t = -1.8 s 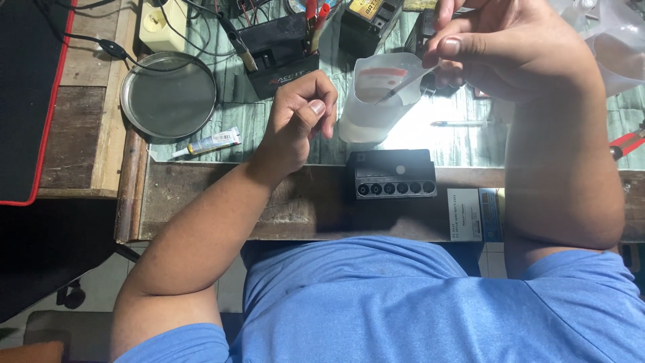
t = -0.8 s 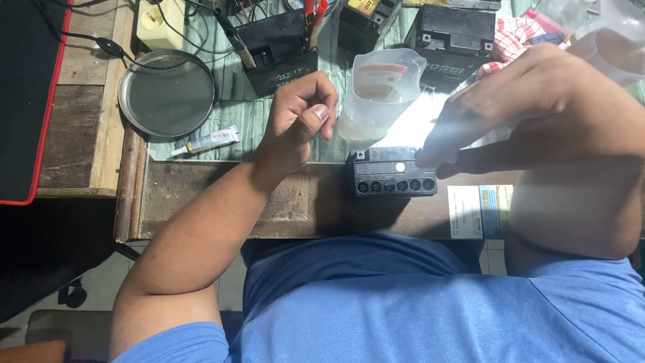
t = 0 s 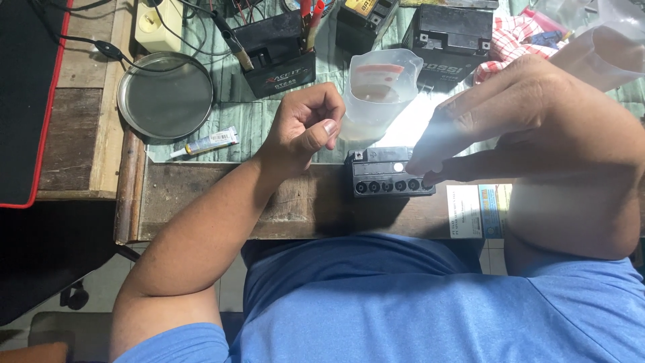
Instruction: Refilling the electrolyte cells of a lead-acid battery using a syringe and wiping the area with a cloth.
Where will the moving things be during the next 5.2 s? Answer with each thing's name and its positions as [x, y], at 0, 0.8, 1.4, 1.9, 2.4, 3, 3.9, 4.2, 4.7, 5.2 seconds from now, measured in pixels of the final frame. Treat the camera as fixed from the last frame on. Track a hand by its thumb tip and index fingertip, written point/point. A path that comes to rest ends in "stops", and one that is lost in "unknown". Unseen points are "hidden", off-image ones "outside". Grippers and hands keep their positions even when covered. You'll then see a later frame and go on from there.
thin clear syringe: [421, 173] [400, 185] [391, 177] [391, 179] [388, 177] [390, 177] [396, 173] [397, 172] [399, 171] [402, 169]
left hand: [335, 127]/[334, 130] [346, 144]/[344, 145] [349, 147]/[347, 147] [380, 188]/[380, 168] [378, 194]/[390, 170] [379, 190]/[384, 177] [379, 187]/[381, 178] stops
right hand: [420, 181]/[411, 176] [417, 195]/[400, 192] [409, 182]/[396, 180] [403, 185]/[386, 183] [401, 183]/[385, 176] [409, 181]/[397, 178] [415, 173]/[411, 168] [414, 163]/[417, 164] [425, 167]/[426, 155] [421, 174]/[429, 145]

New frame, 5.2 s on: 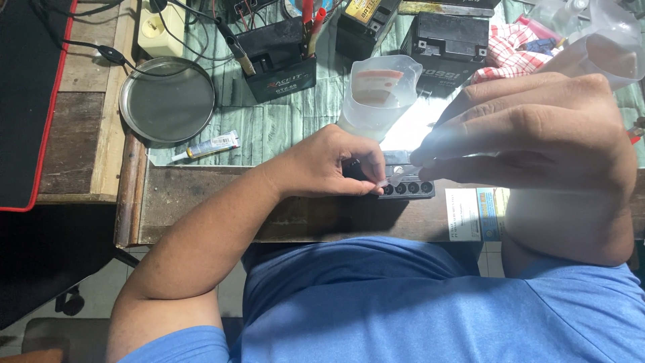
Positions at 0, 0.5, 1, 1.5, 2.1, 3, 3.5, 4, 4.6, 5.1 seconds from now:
thin clear syringe: [402, 171] [406, 170] [408, 163] [391, 144] [383, 133] [418, 49] [412, 52] [488, 47] [404, 177] [391, 184]
left hand: [377, 189]/[379, 182] [377, 191]/[380, 183] [377, 190]/[377, 179] [379, 187]/[379, 168] [378, 189]/[381, 158] [309, 98]/[322, 114] [315, 99]/[320, 116] [347, 100]/[319, 92] [332, 102]/[311, 125] [344, 138]/[328, 147]
right hand: [422, 176]/[430, 148] [432, 175]/[446, 151] [423, 186]/[420, 144] [396, 177]/[390, 94] [391, 166]/[379, 95] [417, 41]/outside [412, 34]/[442, 18] [503, 33]/[498, 46] [402, 187]/[405, 174] [393, 196]/[404, 181]

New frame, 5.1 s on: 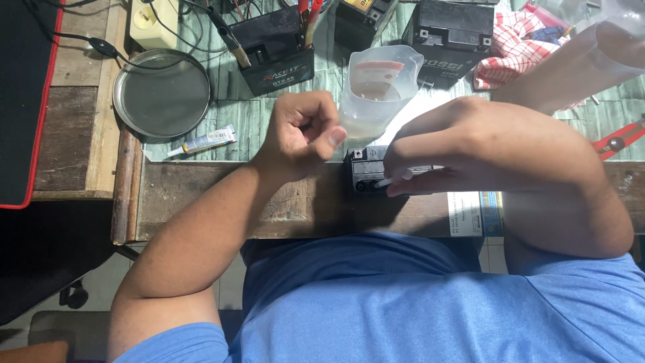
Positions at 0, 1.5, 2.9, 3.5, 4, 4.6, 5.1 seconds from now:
thin clear syringe: [391, 179] hidden [395, 166] [397, 168] hidden hidden hidden
left hand: [343, 131]/[326, 141] [375, 195]/[376, 184] [378, 193]/[381, 180] [380, 186]/[382, 181] [380, 187]/[383, 180] [381, 184]/[384, 179] [356, 172]/[359, 168]
right hand: [394, 192]/[405, 176] [389, 183]/[404, 170] [406, 175]/[418, 161] [406, 181]/[419, 166] [392, 183]/[397, 169] [382, 180]/[390, 174] [417, 178]/[433, 173]

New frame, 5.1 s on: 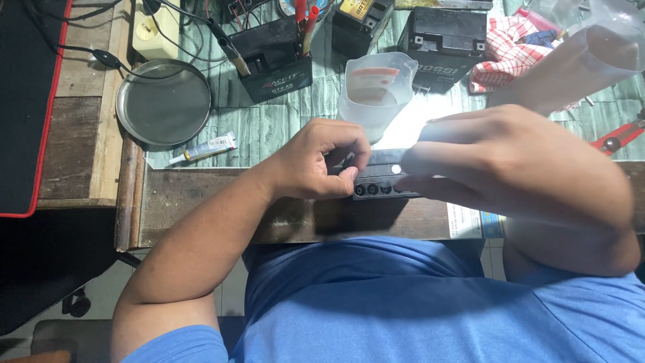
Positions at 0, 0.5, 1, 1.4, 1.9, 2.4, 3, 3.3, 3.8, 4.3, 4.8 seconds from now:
thin clear syringe: hidden [497, 153] [480, 155] [448, 160] [429, 166] [422, 179] [417, 186] [405, 193] [402, 195] [401, 197] [411, 208]
black battery with six open cells: [387, 175] [395, 172] [377, 176] [292, 175] [261, 157] stops
left hand: [353, 176]/[357, 172] [360, 219]/[336, 167] [346, 210]/[346, 167] [275, 209]/[261, 161] [262, 196]/[209, 150] [381, 190]/[381, 177] [374, 186]/[380, 185] [373, 190]/[378, 190] [374, 192]/[378, 191] [380, 192]/[383, 180] [402, 232]/[377, 221]
right hand: [412, 182]/[428, 177] [507, 159]/[524, 150] [498, 163]/[496, 147] [463, 171]/[450, 153] [437, 171]/[425, 164] [433, 191]/[420, 177] [420, 179]/[411, 186] [415, 187]/[422, 213] [417, 199]/[409, 198] [412, 200]/[419, 207] [410, 212]/[404, 228]

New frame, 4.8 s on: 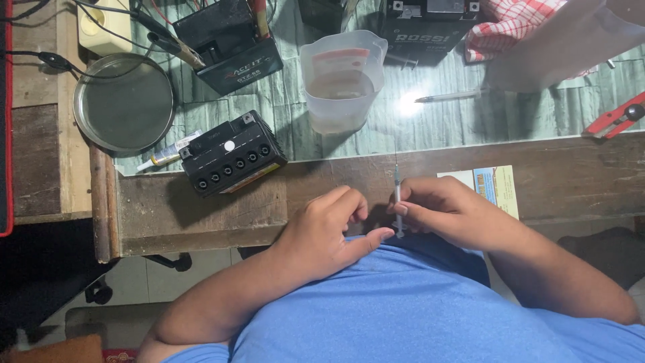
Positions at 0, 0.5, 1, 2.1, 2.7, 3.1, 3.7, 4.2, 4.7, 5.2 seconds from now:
thin clear syringe: [398, 202] [378, 189] [378, 191] [386, 197] [369, 178] stops
red and white checked cloth: [506, 24] [506, 24] [506, 24] [506, 24] [506, 24] [506, 24] [506, 24] [506, 24] outside outside
left hand: [385, 232]/[360, 220] [359, 201]/[360, 196] [363, 205]/[355, 218] [374, 195]/[358, 233] [360, 192]/[347, 216] [357, 189]/[346, 216] [359, 194]/[347, 216] stops
right hand: [396, 207]/[391, 223] [372, 200]/[364, 195] [405, 170]/[394, 200] [401, 169]/[404, 210] outside [596, 53]/[608, 42] outside [587, 62]/[584, 68] outside outside

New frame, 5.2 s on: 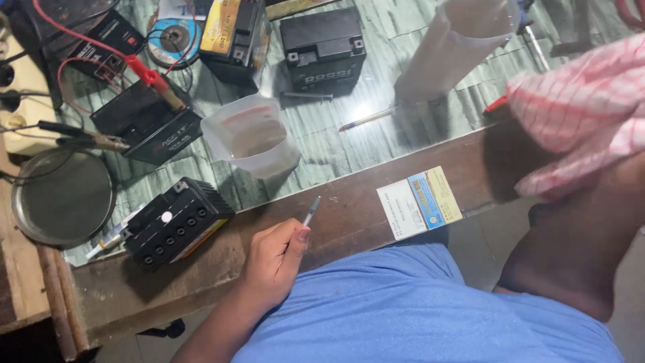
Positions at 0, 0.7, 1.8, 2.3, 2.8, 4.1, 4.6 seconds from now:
thin clear syringe: [309, 216] [316, 230] [320, 220] [302, 218] [307, 231] [330, 224] [327, 234]
red and white checked cloth: [582, 113] [354, 183] [359, 178] [349, 189] [363, 187] [361, 178] [356, 179]
left hand: [303, 231]/[299, 255] [307, 238]/[305, 267] [313, 227]/[313, 258] [297, 234]/[288, 258] [299, 250]/[292, 271] [316, 232]/[316, 264] [324, 241]/[313, 262]
right hand: outside/[612, 134] [334, 216]/[343, 242] [326, 217]/[323, 212] [375, 193]/[385, 196] [392, 174]/[415, 179] [348, 221]/[335, 231] [338, 215]/[348, 244]

